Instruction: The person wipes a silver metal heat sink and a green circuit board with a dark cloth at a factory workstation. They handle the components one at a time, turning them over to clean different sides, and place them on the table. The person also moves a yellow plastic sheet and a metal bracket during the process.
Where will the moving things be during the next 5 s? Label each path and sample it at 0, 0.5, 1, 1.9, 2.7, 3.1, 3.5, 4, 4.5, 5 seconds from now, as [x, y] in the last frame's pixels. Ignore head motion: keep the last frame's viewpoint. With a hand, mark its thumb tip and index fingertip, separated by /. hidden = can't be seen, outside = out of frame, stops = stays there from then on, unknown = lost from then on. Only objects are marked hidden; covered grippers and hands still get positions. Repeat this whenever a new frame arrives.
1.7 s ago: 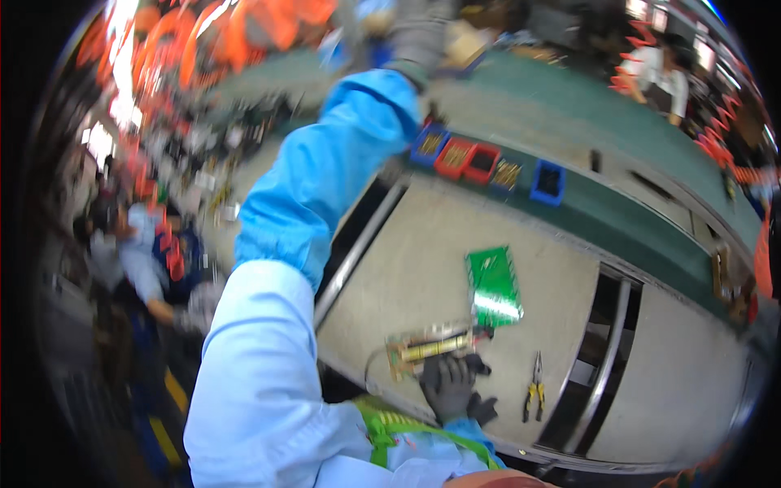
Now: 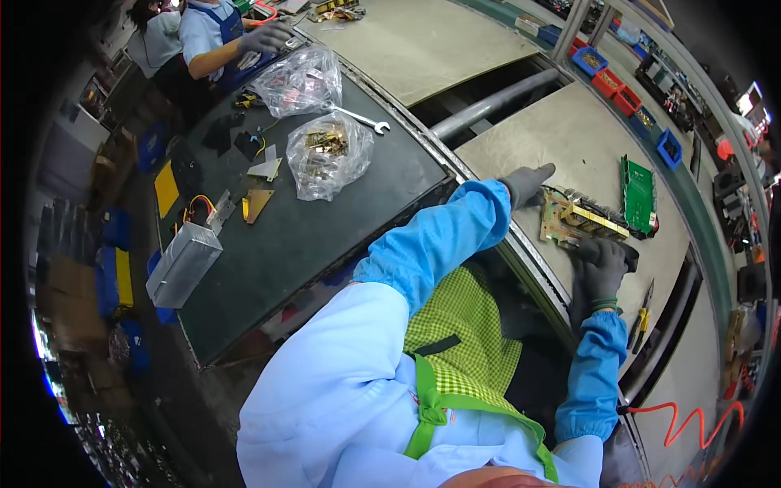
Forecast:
circuit board with yellow transformers: [583, 221] [584, 214] [590, 221] [593, 235] [593, 226] [596, 227] [591, 223] [600, 230] [604, 226] [598, 219]
dark gray cloth: [610, 259] [601, 254] [601, 259] [612, 273] [608, 271] [617, 275] [609, 276] [610, 265] [622, 268] [614, 276]
left hand: [552, 167]/[545, 185] [558, 174]/[565, 183] [556, 173]/[552, 179] [569, 211]/[566, 197] [570, 186]/[564, 184] [571, 194]/[567, 190] [572, 192]/[565, 190] [582, 205]/[572, 201] [581, 197]/[572, 197] [578, 191]/[569, 189]
right hand: [594, 261]/[598, 244] [581, 255]/[594, 237] [570, 271]/[578, 245] [596, 274]/[610, 269] [591, 288]/[595, 281] [604, 276]/[613, 266] [590, 296]/[595, 279] [583, 267]/[589, 257] [609, 267]/[615, 257] [595, 287]/[601, 270]

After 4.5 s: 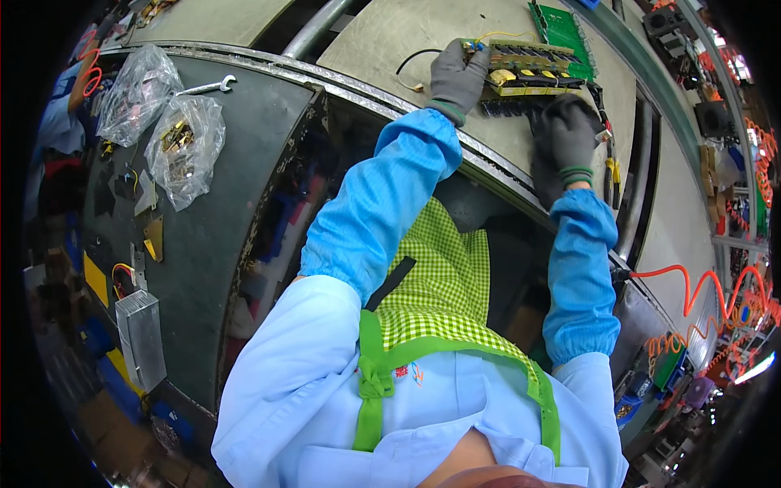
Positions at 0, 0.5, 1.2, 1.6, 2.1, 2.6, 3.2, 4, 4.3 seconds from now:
circuit board with yellow transformers: [527, 76] [517, 70] [520, 70] [530, 75] [529, 69] [524, 70] [527, 73] [475, 100] [475, 100]
dark gray cloth: [566, 117] [560, 128] [551, 131] [549, 120] [548, 126] [530, 127] [531, 130] [557, 133] [553, 131]
left hand: [486, 51]/[474, 55] [479, 46]/[468, 48] [487, 49]/[471, 54] [492, 55]/[478, 57] [492, 54]/[478, 55] [483, 53]/[471, 53] [491, 57]/[477, 59] [474, 3]/outside [418, 95]/[411, 66]
right hand: [551, 119]/[553, 107] [542, 145]/[542, 125] [534, 148]/[532, 124] [498, 121]/[506, 109] [524, 141]/[523, 128] [490, 150]/[488, 135] [495, 149]/[497, 136] [577, 128]/[576, 110] [546, 130]/[544, 109]

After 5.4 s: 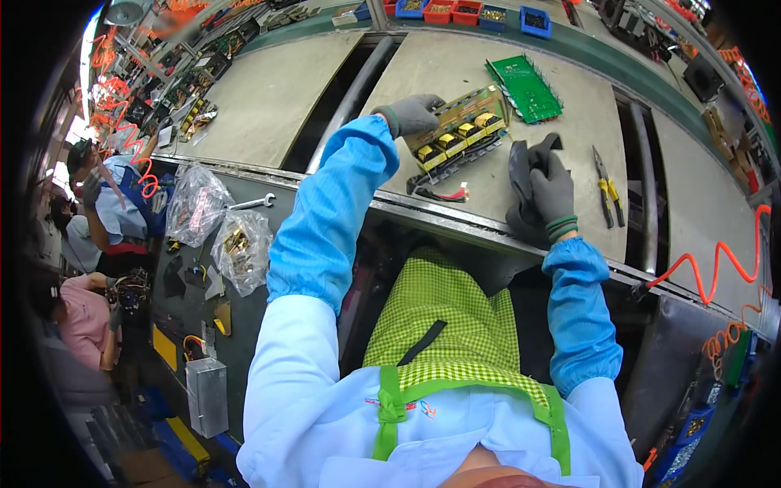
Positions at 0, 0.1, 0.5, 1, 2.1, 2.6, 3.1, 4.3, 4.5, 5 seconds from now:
circuit board with yellow transformers: [456, 134] [458, 133] [462, 136] [464, 132] [478, 135] [489, 139] [495, 141] [503, 136] [484, 137] [486, 140]
dark gray cloth: [528, 171] [524, 162] [518, 163] [517, 170] [545, 175] [539, 174] [540, 178] [541, 177] [534, 166] [546, 175]
left hand: [433, 124]/[443, 107] [431, 121]/[441, 104] [442, 124]/[453, 108] [438, 150]/[422, 129] [441, 125]/[445, 120] [456, 134]/[463, 127] [461, 139]/[472, 133] [468, 150]/[464, 139] [448, 143]/[449, 136] [442, 144]/[442, 135]
right hand: [536, 171]/[537, 155] [528, 163]/[537, 145] [486, 174]/[489, 160] [493, 167]/[496, 152] [523, 194]/[519, 175] [516, 171]/[518, 163] [518, 172]/[530, 166] [515, 169]/[528, 159] [499, 169]/[515, 168] [520, 197]/[522, 188]

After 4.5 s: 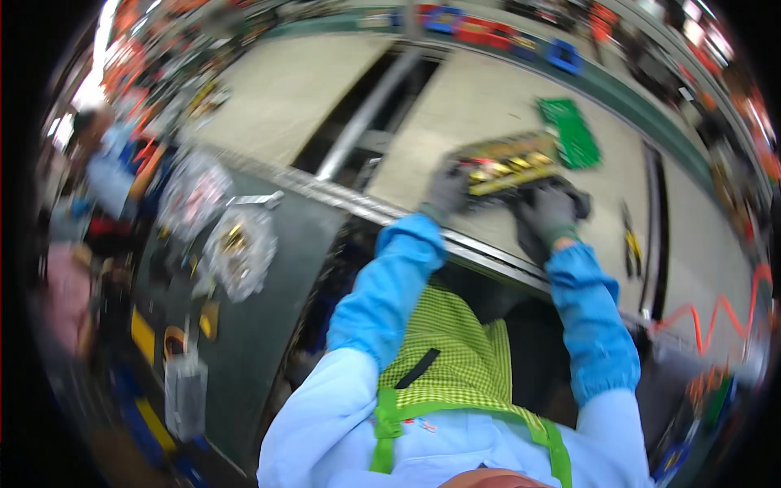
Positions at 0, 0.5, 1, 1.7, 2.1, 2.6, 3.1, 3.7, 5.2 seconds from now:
circuit board with yellow transformers: [508, 166] [512, 170] [514, 172] [519, 168] [516, 164] [517, 165] [518, 164] [523, 171] [540, 170]
dark gray cloth: [552, 203] [564, 214] [561, 210] [543, 210] [544, 209] [550, 203] [560, 213] [558, 221] [558, 224]
left hand: [473, 167]/[473, 160] [467, 167]/[468, 158] [471, 170]/[473, 161] [477, 166]/[478, 157] [475, 155]/[476, 151] [478, 155]/[479, 152] [480, 154]/[482, 153] [488, 160]/[489, 157] [509, 169]/[506, 156]
right hand: [518, 201]/[532, 202] [535, 232]/[538, 224] [533, 208]/[541, 205] [511, 220]/[521, 214] [516, 237]/[522, 228] [521, 208]/[531, 203] [544, 229]/[549, 221] [540, 238]/[545, 236] [531, 241]/[538, 227]

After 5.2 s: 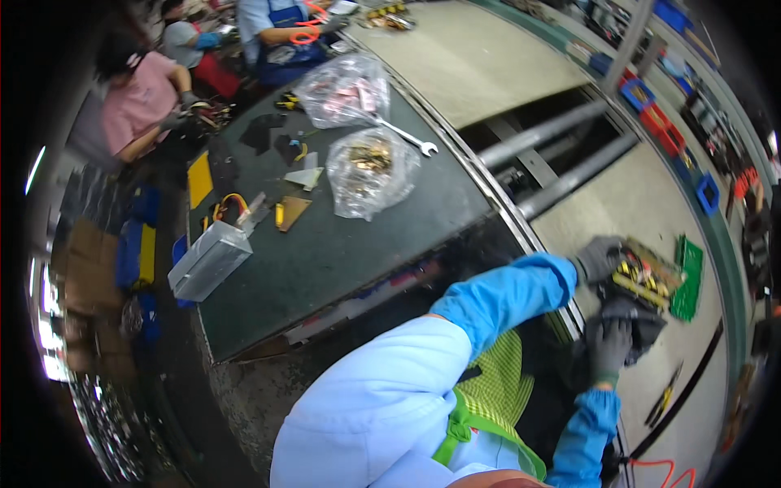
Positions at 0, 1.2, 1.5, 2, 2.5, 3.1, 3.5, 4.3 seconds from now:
circuit board with yellow transformers: [644, 276] [640, 273] [644, 269] [633, 261] [627, 253] [629, 260] [638, 263] [637, 261]
dark gray cloth: [627, 326] [618, 315] [620, 312] [610, 303] [622, 312] [614, 327] [622, 313] [637, 313]
left hand: [624, 258]/[628, 246] [618, 256]/[623, 244] [621, 256]/[624, 244] [609, 246]/[615, 247] [599, 226]/[602, 222] [604, 233]/[606, 226] [615, 245]/[617, 234] [616, 241]/[615, 235]
right hand: [600, 326]/[611, 317] [583, 313]/[600, 301] [589, 309]/[603, 299] [565, 303]/[572, 306] [581, 292]/[599, 281] [593, 332]/[599, 327] [583, 295]/[596, 287] [613, 288]/[627, 289]

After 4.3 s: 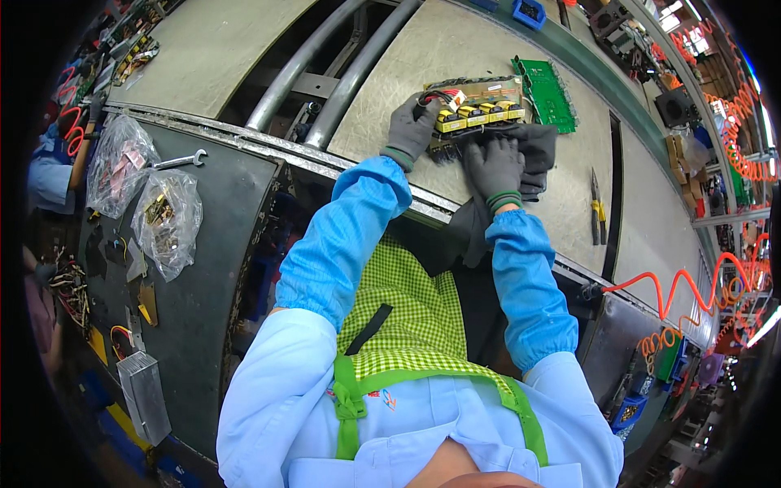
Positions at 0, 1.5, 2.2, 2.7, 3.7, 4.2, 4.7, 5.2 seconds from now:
circuit board with yellow transformers: [476, 109] [466, 109] [452, 143] [430, 152] [446, 161] [456, 155] [471, 158] [463, 118]
dark gray cloth: [512, 156] [544, 186] [541, 194] [443, 81] [444, 97] [513, 100] [527, 134] [528, 144]
left hand: [439, 103]/[437, 99] [421, 91]/[427, 97] [409, 102]/[415, 113] [406, 141]/[417, 132] [423, 146]/[433, 135] [423, 127]/[430, 129] [433, 125]/[435, 125] [414, 85]/[425, 75]
right hand: [470, 147]/[488, 139] [523, 192]/[547, 172] [556, 168]/[567, 161] [415, 110]/[408, 92] [431, 115]/[427, 102] [537, 70]/[542, 66] [519, 139]/[520, 130] [547, 210]/[567, 197]

